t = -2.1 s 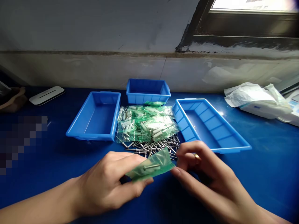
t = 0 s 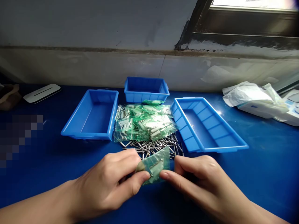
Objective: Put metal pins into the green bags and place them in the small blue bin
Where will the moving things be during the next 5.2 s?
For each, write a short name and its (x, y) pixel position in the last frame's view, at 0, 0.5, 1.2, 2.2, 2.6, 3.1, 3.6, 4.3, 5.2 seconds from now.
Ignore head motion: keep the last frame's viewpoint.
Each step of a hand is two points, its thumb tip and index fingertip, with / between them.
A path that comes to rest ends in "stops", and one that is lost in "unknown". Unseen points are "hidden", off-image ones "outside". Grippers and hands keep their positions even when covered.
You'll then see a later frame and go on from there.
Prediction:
green plastic bag of pins: (155, 166) (165, 162) (164, 183) (162, 167) (158, 167) (157, 167) (166, 171) (161, 151) (149, 89)
green plastic bag of pins: (153, 103) (153, 103) (153, 103) (153, 103) (153, 103) (153, 103) (153, 103) (153, 103) (157, 95)
left hand: (144, 168)/(137, 187) (145, 172)/(151, 172) (140, 177)/(144, 184) (141, 171)/(153, 160) (143, 166)/(142, 176) (136, 167)/(156, 166) (148, 177)/(163, 179) (129, 164)/(151, 160) (140, 176)/(150, 176)
right hand: (159, 172)/(186, 191) (164, 177)/(160, 190) (175, 176)/(177, 183) (169, 175)/(167, 196) (165, 170)/(165, 171) (164, 174)/(161, 169) (165, 184)/(150, 182) (192, 156)/(173, 154) (165, 102)/(162, 105)

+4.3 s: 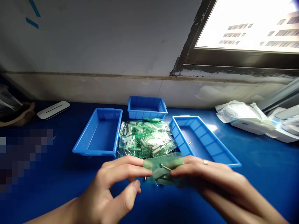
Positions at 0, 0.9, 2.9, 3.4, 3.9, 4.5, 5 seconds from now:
green plastic bag of pins: (163, 169) (150, 108) stops
green plastic bag of pins: (153, 121) (158, 119) (159, 192) (159, 192) (158, 190) (159, 195) (159, 196)
left hand: (134, 182)/(155, 178) (144, 195)/(154, 195) (151, 199)/(154, 197) (152, 205)/(155, 201) (151, 198)/(154, 196) (155, 206)/(155, 197) (155, 207)/(148, 203)
right hand: (190, 175)/(173, 174) (165, 125)/(162, 127) unknown

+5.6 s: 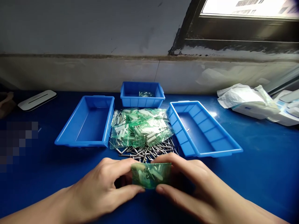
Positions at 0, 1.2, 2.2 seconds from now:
left hand: (141, 185)/(143, 184) (140, 180)/(141, 193) (141, 183)/(136, 192)
right hand: (155, 188)/(147, 159) (164, 185)/(152, 169) (163, 183)/(149, 169)

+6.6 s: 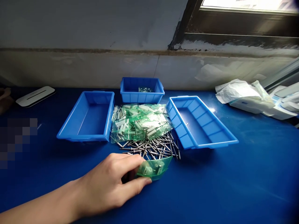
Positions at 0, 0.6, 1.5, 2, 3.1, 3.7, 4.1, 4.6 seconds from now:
green plastic bag of pins: (153, 168) (148, 157) (154, 159) (152, 159) (146, 162) (150, 157) (145, 156) (154, 157)
left hand: (143, 176)/(143, 184) (140, 167)/(141, 171) (138, 163)/(140, 155) (135, 162)/(142, 169) (144, 180)/(144, 185) (140, 166)/(135, 176) (140, 167)/(138, 175) (141, 181)/(160, 169)

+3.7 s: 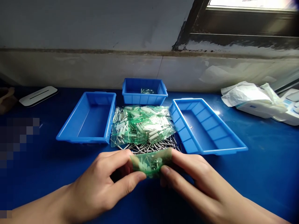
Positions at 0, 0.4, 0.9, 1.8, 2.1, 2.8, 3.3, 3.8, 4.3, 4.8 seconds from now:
green plastic bag of pins: (151, 162) (146, 161) (155, 163) (151, 161) (149, 162) (155, 165) (155, 166) (151, 165) (153, 171) (158, 156)
left hand: (141, 172)/(136, 182) (140, 174)/(139, 182) (141, 189)/(162, 177) (138, 167)/(134, 181) (138, 170)/(136, 186) (137, 167)/(142, 178) (138, 167)/(145, 176) (136, 171)/(135, 182) (144, 186)/(141, 189) (136, 161)/(135, 156)
right hand: (146, 169)/(149, 164) (161, 163)/(167, 162) (156, 185)/(157, 185) (156, 172)/(159, 176) (153, 172)/(156, 181) (162, 174)/(166, 182) (160, 171)/(163, 181) (155, 173)/(158, 182) (157, 177)/(168, 191) (162, 163)/(164, 179)

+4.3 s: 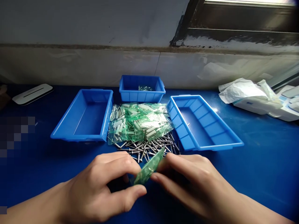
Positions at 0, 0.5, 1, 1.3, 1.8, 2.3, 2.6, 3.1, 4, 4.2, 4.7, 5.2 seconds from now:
green plastic bag of pins: (149, 167) (155, 153) (152, 167) (146, 167) (156, 175) (152, 141) (153, 79) (137, 89) stops
green plastic bag of pins: hidden hidden hidden hidden hidden hidden hidden hidden (152, 166) (153, 171) (149, 172) (149, 173)
left hand: (140, 183)/(138, 185) (132, 158)/(132, 153) (129, 159)/(140, 159) (136, 173)/(148, 156) (138, 173)/(146, 176) (124, 162)/(141, 146) (128, 172)/(148, 180) (131, 176)/(144, 185) (133, 168)/(135, 182) (137, 174)/(138, 183) (140, 174)/(142, 188) (138, 174)/(141, 191)
right hand: (154, 174)/(164, 187) (158, 159)/(161, 175) (148, 176)/(148, 161) (159, 192)/(147, 179) (158, 178)/(150, 177) (179, 154)/(165, 156) (168, 90)/(159, 89) (151, 109)/(147, 113) (164, 177)/(151, 146) (162, 177)/(149, 170) (152, 193)/(148, 176) (157, 180)/(155, 187)

